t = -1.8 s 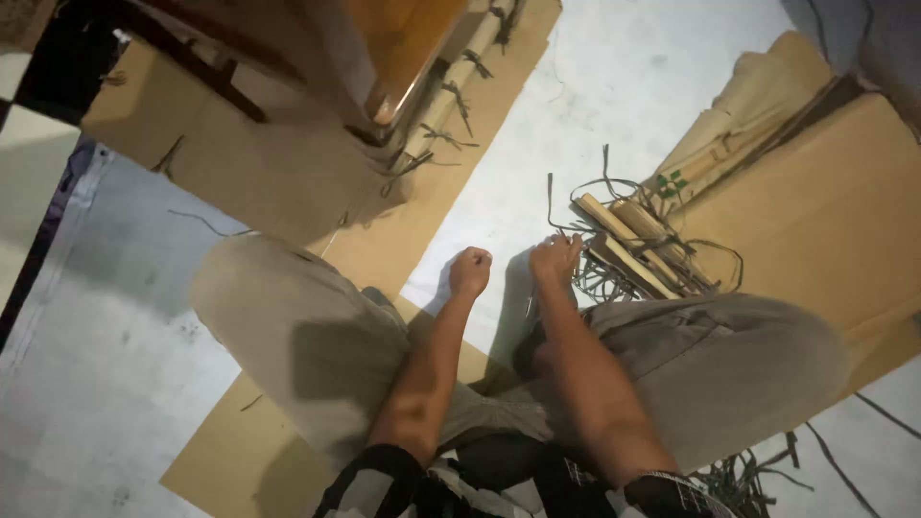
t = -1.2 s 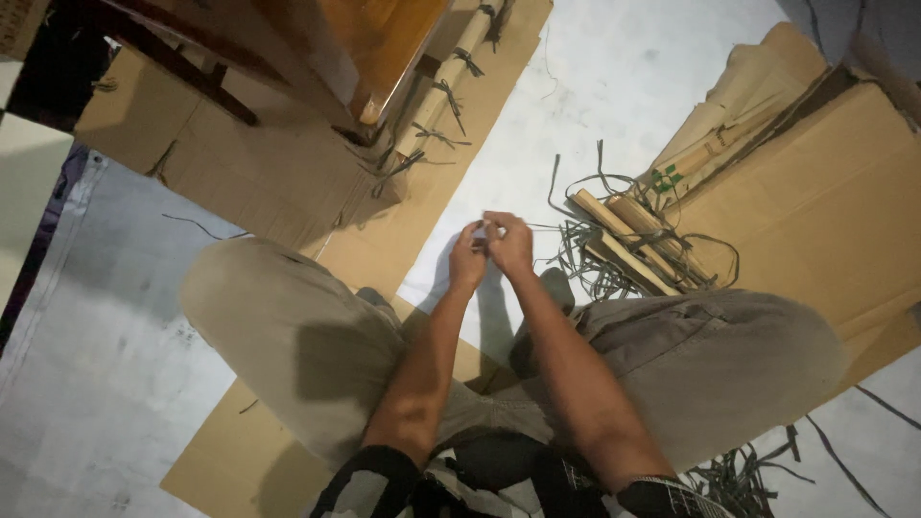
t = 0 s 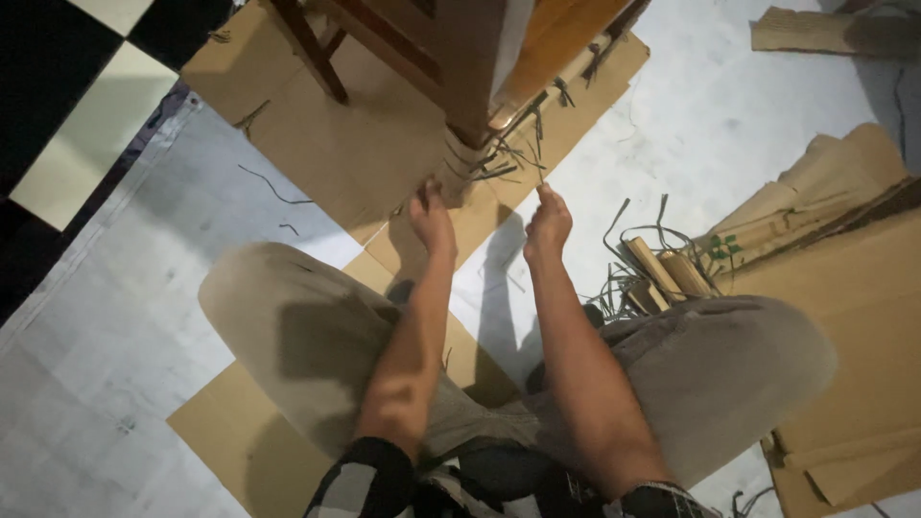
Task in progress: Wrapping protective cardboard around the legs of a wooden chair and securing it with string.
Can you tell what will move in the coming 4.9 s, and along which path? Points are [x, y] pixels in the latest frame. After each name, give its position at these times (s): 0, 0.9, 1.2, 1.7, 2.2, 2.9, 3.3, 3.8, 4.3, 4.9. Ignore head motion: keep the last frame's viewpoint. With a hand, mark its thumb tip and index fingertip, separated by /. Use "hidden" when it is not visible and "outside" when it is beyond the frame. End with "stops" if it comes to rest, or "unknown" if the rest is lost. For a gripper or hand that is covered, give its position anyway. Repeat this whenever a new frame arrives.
dark green string: [540, 176] [478, 175] [457, 193] [466, 207] [465, 205] stops
left hand: [429, 184]/[432, 184] [431, 179]/[430, 172] [413, 200]/[398, 200] [460, 211]/[460, 208] [465, 216]/[466, 208] [465, 218]/[465, 215] [469, 220]/[471, 220] [460, 222]/[461, 211] [454, 216]/[456, 211] [456, 204]/[454, 209]
right hand: [546, 186]/[540, 190] [493, 173]/[490, 184] [493, 191]/[491, 192] [470, 212]/[470, 211] [465, 224]/[461, 227] [458, 201]/[466, 199] [466, 204]/[468, 202] [472, 203]/[468, 200] [471, 211]/[459, 201] [468, 210]/[465, 204]

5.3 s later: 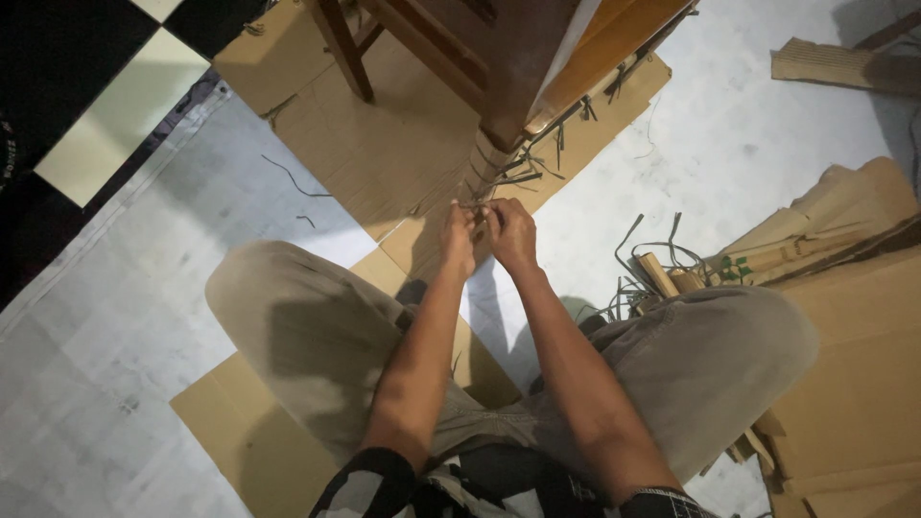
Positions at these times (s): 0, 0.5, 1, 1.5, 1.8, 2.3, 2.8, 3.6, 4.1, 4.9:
left hand: [455, 202]/[470, 206] [469, 203]/[482, 206] [477, 221]/[477, 215] [465, 212]/[464, 218] [460, 212]/[457, 211] [456, 209]/[454, 210] [454, 207]/[453, 213] [488, 219]/[487, 211] [484, 226]/[486, 218] [475, 227]/[481, 217]
right hand: [485, 212]/[487, 211] [488, 214]/[485, 210] [485, 216]/[483, 212] [501, 209]/[505, 205] [504, 204]/[508, 205] [506, 203]/[511, 205] [507, 203]/[513, 205] [487, 224]/[485, 227] [489, 210]/[493, 208] [484, 210]/[484, 206]

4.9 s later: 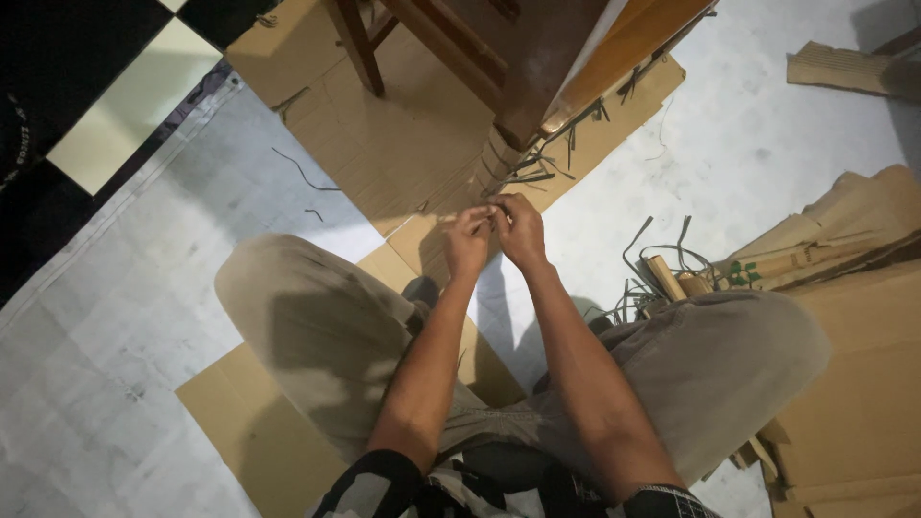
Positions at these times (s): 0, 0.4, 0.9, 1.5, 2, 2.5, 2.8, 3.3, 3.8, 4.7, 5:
dark green string: [489, 206] [485, 206] [483, 205] [492, 207] [489, 202] [488, 202] [491, 202] [490, 201] [494, 193] stops
left hand: [481, 227]/[487, 216] [483, 219]/[483, 217] [461, 198]/[474, 203] [483, 205]/[485, 208] [483, 205]/[485, 207] [483, 211]/[481, 211] [486, 215]/[483, 208] [477, 206]/[477, 213] [480, 204]/[479, 210] [486, 208]/[482, 210] [490, 212]/[487, 212]
right hand: [491, 210]/[491, 205] [495, 210]/[489, 203] [495, 207]/[495, 203] [496, 209]/[504, 199] [496, 208]/[494, 205] [494, 214]/[489, 207] [494, 214]/[490, 207] [502, 205]/[500, 196] [507, 196]/[516, 185] [508, 196]/[518, 185] [523, 187]/[531, 181]

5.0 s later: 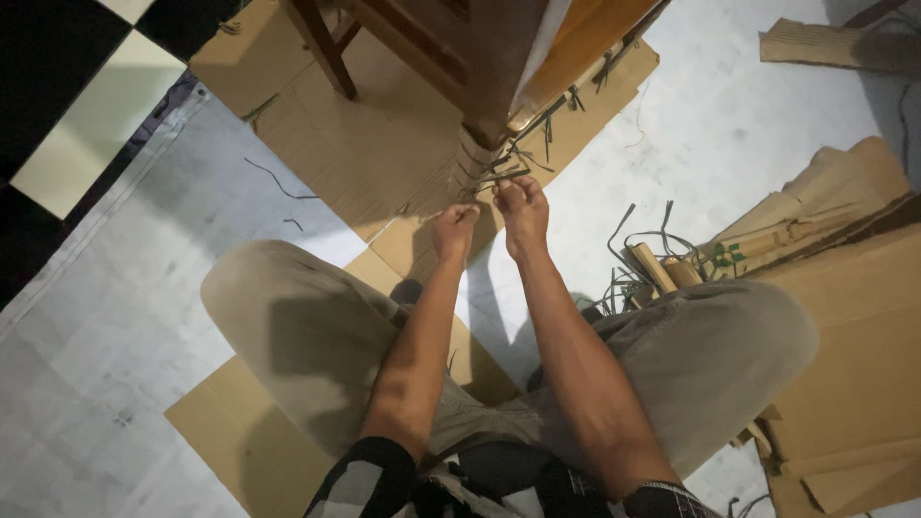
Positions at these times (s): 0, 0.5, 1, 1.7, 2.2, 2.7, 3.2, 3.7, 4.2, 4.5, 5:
dark green string: hidden hidden hidden [617, 294] [610, 275] [566, 265] [556, 250] [519, 232] [493, 231] [538, 209] [489, 205]
left hand: [474, 211]/[471, 211] [484, 238]/[482, 235] [512, 262]/[515, 261] [540, 279]/[541, 275] [544, 263]/[546, 264] [543, 262]/[545, 257] [531, 268]/[531, 262] [513, 230]/[514, 227] [474, 222]/[469, 226] [443, 193]/[442, 199] [440, 224]/[436, 223]
right hand: [504, 184]/[512, 178] [553, 181]/[548, 176] [546, 250]/[545, 247] [598, 298]/[605, 291] [580, 278]/[579, 265] [527, 287]/[528, 284] [565, 246]/[563, 240] [523, 238]/[519, 237] [508, 239]/[511, 245] [544, 220]/[540, 225] [496, 199]/[490, 195]

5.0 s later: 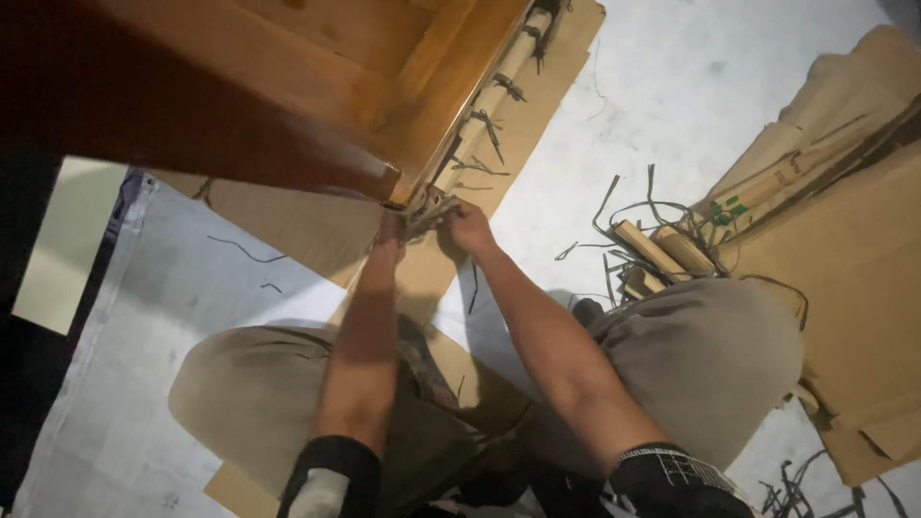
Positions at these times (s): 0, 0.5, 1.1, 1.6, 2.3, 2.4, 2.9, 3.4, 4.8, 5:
dark green string: [449, 213] [437, 219] [429, 236] [420, 242] [422, 245] [424, 242] [419, 244] [411, 254] [418, 253] [418, 252]
left hand: [410, 241]/[407, 240] [395, 202]/[397, 205] [402, 244]/[405, 255] [428, 245]/[421, 249] [431, 256]/[428, 246] [437, 255]/[433, 248] [426, 264]/[427, 254] [406, 260]/[406, 256] [414, 264]/[416, 265] [405, 260]/[404, 266]
right hand: [445, 215]/[439, 210] [454, 216]/[451, 211] [437, 252]/[435, 248] [437, 262]/[430, 260] [424, 258]/[425, 251] [421, 257]/[424, 250] [421, 256]/[422, 251] [420, 261]/[414, 256] [428, 261]/[423, 255] [432, 259]/[431, 252]

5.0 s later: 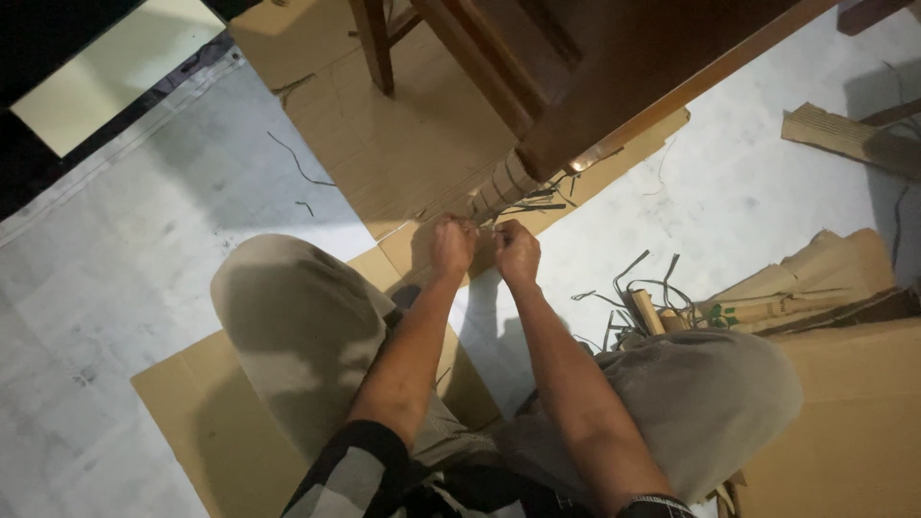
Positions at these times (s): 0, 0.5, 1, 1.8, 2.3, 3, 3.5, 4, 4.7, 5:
left hand: [472, 229]/[465, 235] [462, 221]/[463, 231] [477, 237]/[482, 234] [464, 222]/[463, 228] [480, 218]/[476, 229] [478, 223]/[480, 232] [479, 222]/[483, 231] [474, 222]/[475, 228] stops
right hand: [497, 238]/[499, 232] [513, 230]/[513, 231] [493, 230]/[494, 223] [487, 227]/[485, 225] [490, 223]/[490, 221] [490, 228]/[487, 221] [490, 229]/[487, 222] [495, 227]/[495, 223] [515, 235]/[514, 237] [531, 235]/[530, 240]

